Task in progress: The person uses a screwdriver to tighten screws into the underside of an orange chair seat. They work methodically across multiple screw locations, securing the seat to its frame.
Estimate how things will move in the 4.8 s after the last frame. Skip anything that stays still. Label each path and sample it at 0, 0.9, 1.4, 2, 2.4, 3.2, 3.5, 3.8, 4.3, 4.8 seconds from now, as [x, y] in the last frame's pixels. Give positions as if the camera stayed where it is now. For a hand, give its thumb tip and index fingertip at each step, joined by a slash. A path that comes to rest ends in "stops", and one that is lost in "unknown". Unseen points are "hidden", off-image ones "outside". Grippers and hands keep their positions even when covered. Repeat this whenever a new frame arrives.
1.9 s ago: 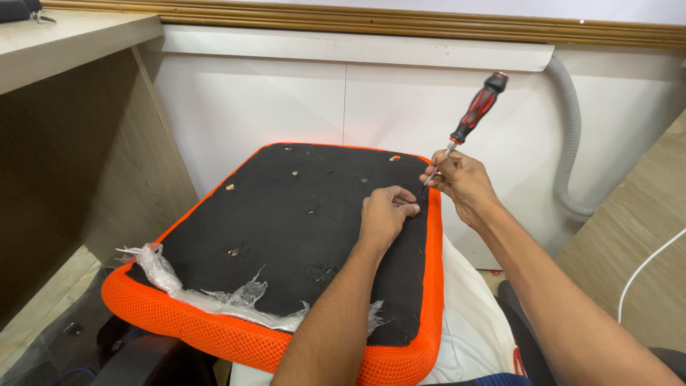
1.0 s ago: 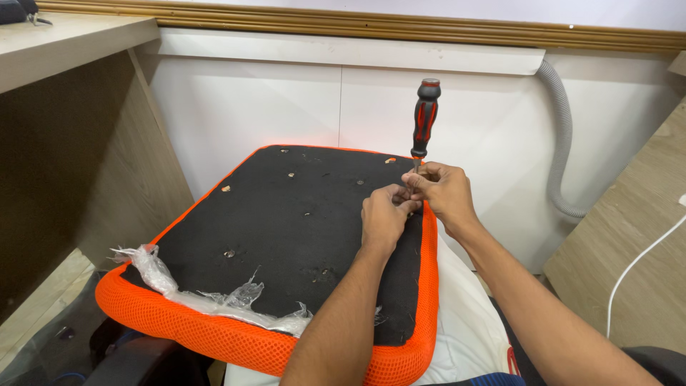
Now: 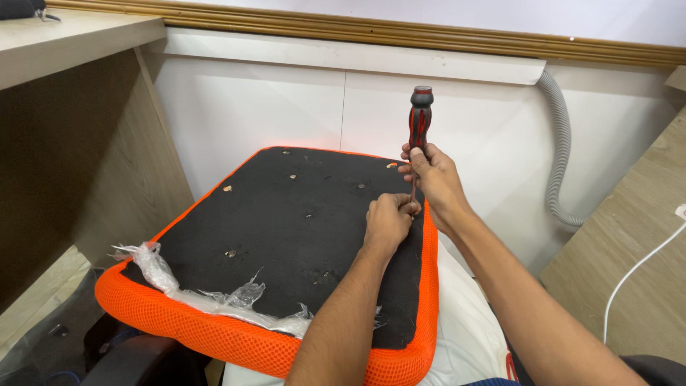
red and black screwdriver: [418, 143] [423, 143] [423, 145] [430, 149] [431, 146] [414, 145] [411, 147] [420, 144] [368, 143] [385, 144]
left hand: [415, 204]/[417, 206] [415, 196]/[421, 204] [415, 200]/[418, 199] [415, 203]/[414, 201] [415, 207]/[418, 203] [411, 198]/[418, 208] [413, 201]/[420, 204] [415, 198]/[423, 209] [386, 190]/[396, 197] [391, 195]/[400, 201]
right hand: [412, 151]/[403, 149] [418, 149]/[410, 144] [422, 151]/[408, 149] [417, 136]/[415, 152] [420, 127]/[424, 147] [414, 141]/[401, 135] [406, 154]/[404, 142] [407, 157]/[421, 148] [403, 214]/[410, 216] [406, 212]/[410, 215]

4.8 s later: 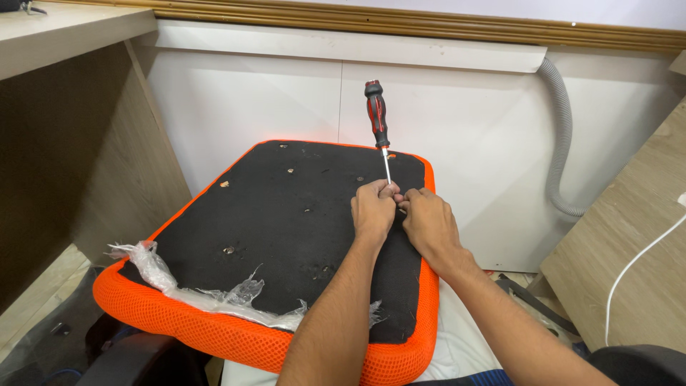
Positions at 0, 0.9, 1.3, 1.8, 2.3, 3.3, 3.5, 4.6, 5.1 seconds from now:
red and black screwdriver: [382, 135] [395, 138] [428, 145] [411, 194] [403, 222] [417, 219] [420, 216] [456, 155] [455, 162]
left hand: [389, 186]/[398, 192] [385, 189]/[394, 196] [407, 197]/[409, 199] [377, 181]/[384, 189] [326, 177]/[333, 182] [352, 171]/[365, 181] [350, 170]/[364, 180] [402, 208]/[410, 200] [398, 208]/[410, 202]
right hand: [404, 203]/[408, 206] [401, 207]/[405, 205] [419, 168]/[406, 172] [434, 206]/[430, 215] [441, 222]/[425, 221] [460, 231]/[443, 223] [464, 232]/[445, 222] [432, 179]/[429, 178] [435, 181]/[431, 182]

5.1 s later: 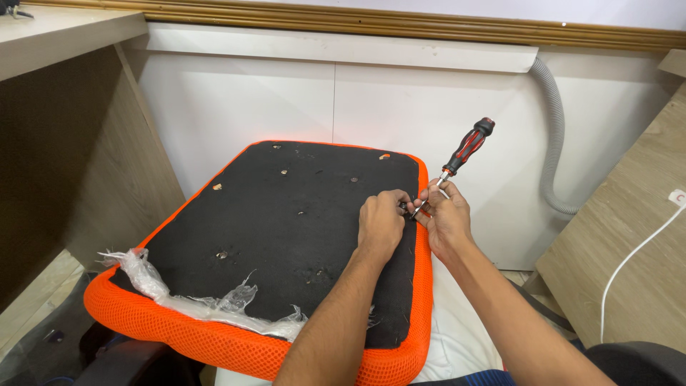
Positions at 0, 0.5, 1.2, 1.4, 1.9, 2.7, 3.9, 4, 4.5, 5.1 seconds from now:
red and black screwdriver: [452, 165] [447, 165] [445, 169] [450, 170] [446, 172] [443, 171] [394, 183] [379, 190] [367, 216] [367, 216]
left hand: [396, 212]/[408, 205] [397, 211]/[407, 206] [398, 213]/[405, 206] [397, 210]/[397, 203] [400, 205]/[394, 206] [397, 210]/[397, 202] [369, 161]/[374, 167] [373, 167]/[375, 172] [387, 187]/[381, 197] [397, 195]/[387, 199]
right hand: [433, 184]/[429, 185] [429, 187]/[424, 186] [428, 189]/[423, 191] [433, 186]/[426, 189] [431, 188]/[424, 193] [429, 187]/[422, 191] [401, 200]/[393, 210] [391, 205]/[388, 213] [390, 202]/[386, 196] [401, 206]/[395, 195]

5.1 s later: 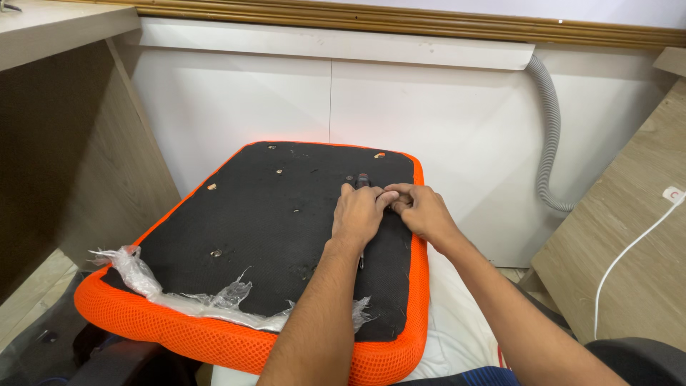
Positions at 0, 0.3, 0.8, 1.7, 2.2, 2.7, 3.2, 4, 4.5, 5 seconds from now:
small dark screw: hidden [414, 198] [398, 202] [395, 202] [393, 201] hidden hidden [394, 204] stops
left hand: [395, 194]/[384, 199] [381, 199]/[384, 197] [383, 205]/[386, 202] stops
right hand: [399, 206]/[393, 195] [418, 192]/[415, 183] [399, 204]/[398, 195] [394, 208]/[406, 205] [399, 203]/[395, 197] [391, 206]/[408, 210] stops

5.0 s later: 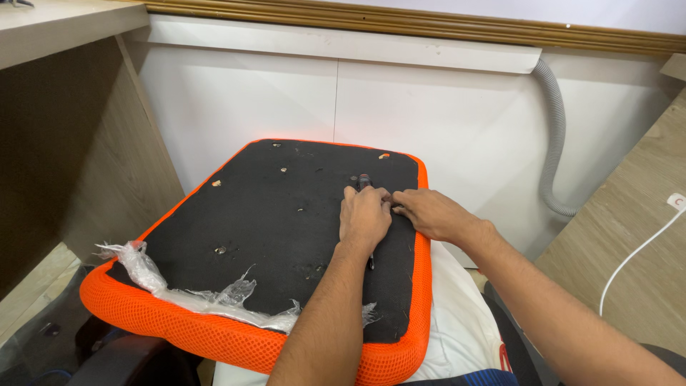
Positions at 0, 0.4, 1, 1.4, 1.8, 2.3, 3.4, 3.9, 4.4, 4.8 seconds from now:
left hand: [387, 206]/[387, 200] [387, 206]/[387, 201] [387, 206]/[387, 203] [386, 205]/[386, 200] [387, 205]/[387, 202] [385, 205]/[387, 201] [384, 205]/[384, 198] [371, 209]/[369, 176] [363, 193]/[345, 169] [362, 187]/[350, 169]

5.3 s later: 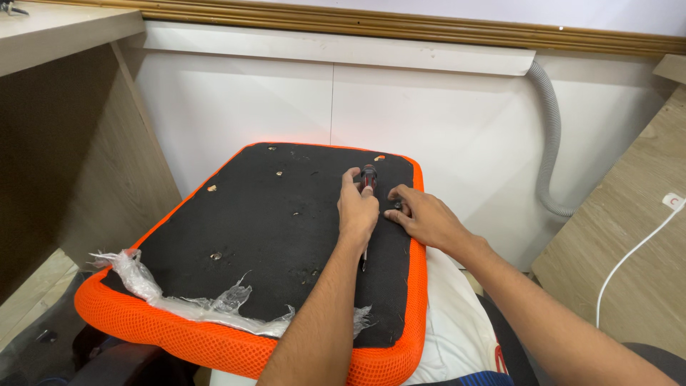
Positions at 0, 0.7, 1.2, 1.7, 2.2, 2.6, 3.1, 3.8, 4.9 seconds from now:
red and black screwdriver: [367, 209] [366, 211] [368, 204] [372, 176] [428, 137] [419, 143] [407, 143] stops
left hand: [367, 189]/[355, 171] [363, 189]/[355, 174] [365, 183]/[353, 167] [371, 160]/[351, 143] [394, 207]/[394, 201] [391, 206]/[391, 194] [401, 204]/[396, 192] [400, 200]/[404, 194] [400, 198]/[402, 193]
right hand: [389, 215]/[396, 207] [390, 212]/[395, 210] [390, 194]/[401, 197] [368, 220]/[368, 222] [408, 177]/[403, 173] [403, 181]/[399, 179] [395, 186]/[395, 184] [401, 174]/[398, 172] [397, 177]/[396, 175]

